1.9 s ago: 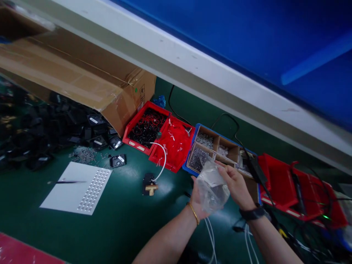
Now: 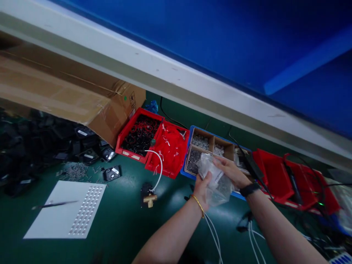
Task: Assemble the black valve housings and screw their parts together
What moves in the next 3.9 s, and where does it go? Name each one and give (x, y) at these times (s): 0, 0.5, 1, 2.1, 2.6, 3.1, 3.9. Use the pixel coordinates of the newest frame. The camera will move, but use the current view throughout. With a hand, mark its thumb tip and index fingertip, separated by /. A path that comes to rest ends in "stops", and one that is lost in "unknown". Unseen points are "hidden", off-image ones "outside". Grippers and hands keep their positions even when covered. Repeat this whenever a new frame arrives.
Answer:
clear plastic bag: (215, 181) (213, 181) (208, 176) (212, 164) (214, 166) (204, 152) (209, 156)
left hand: (211, 173)/(210, 168) (203, 172)/(214, 167) (195, 169)/(209, 165) (196, 160)/(209, 158) (201, 176)/(199, 154) unknown
right hand: (214, 163)/(209, 160) (211, 164)/(207, 162) (218, 171)/(220, 174) (214, 177)/(216, 164) (215, 160)/(214, 159) (212, 160)/(209, 158) (208, 159)/(207, 159)

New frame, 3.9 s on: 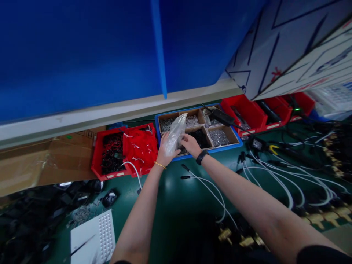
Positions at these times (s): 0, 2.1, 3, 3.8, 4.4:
clear plastic bag: (175, 135) (189, 152) (184, 148) (158, 130) (163, 132)
left hand: (180, 148)/(171, 134) (175, 163)/(175, 164) (172, 162)/(174, 162) (155, 142)/(158, 141) (160, 139)/(161, 143)
right hand: (177, 137)/(178, 137) (197, 114)/(187, 124) (197, 122)/(187, 128) (193, 122)/(190, 127) (175, 145)/(176, 140)

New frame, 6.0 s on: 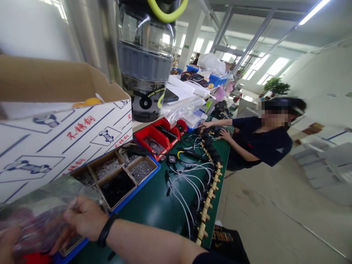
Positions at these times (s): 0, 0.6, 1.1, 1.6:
clear plastic bag: hidden (43, 212) (33, 253) outside

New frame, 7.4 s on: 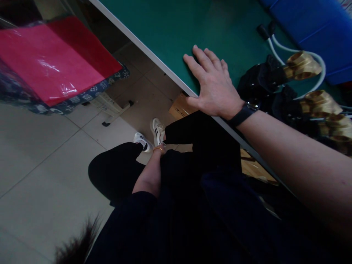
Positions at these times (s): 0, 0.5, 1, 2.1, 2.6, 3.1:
left hand: (168, 147)/(166, 146) (169, 144)/(168, 144) (142, 126)/(141, 126) (149, 129)/(149, 129) (181, 168)/(184, 153) (196, 190)/(198, 167)
right hand: (186, 96)/(185, 55) (188, 98)/(186, 56) (183, 96)/(185, 56) (189, 96)/(190, 52) (247, 159)/(274, 132) (275, 154)/(269, 138)

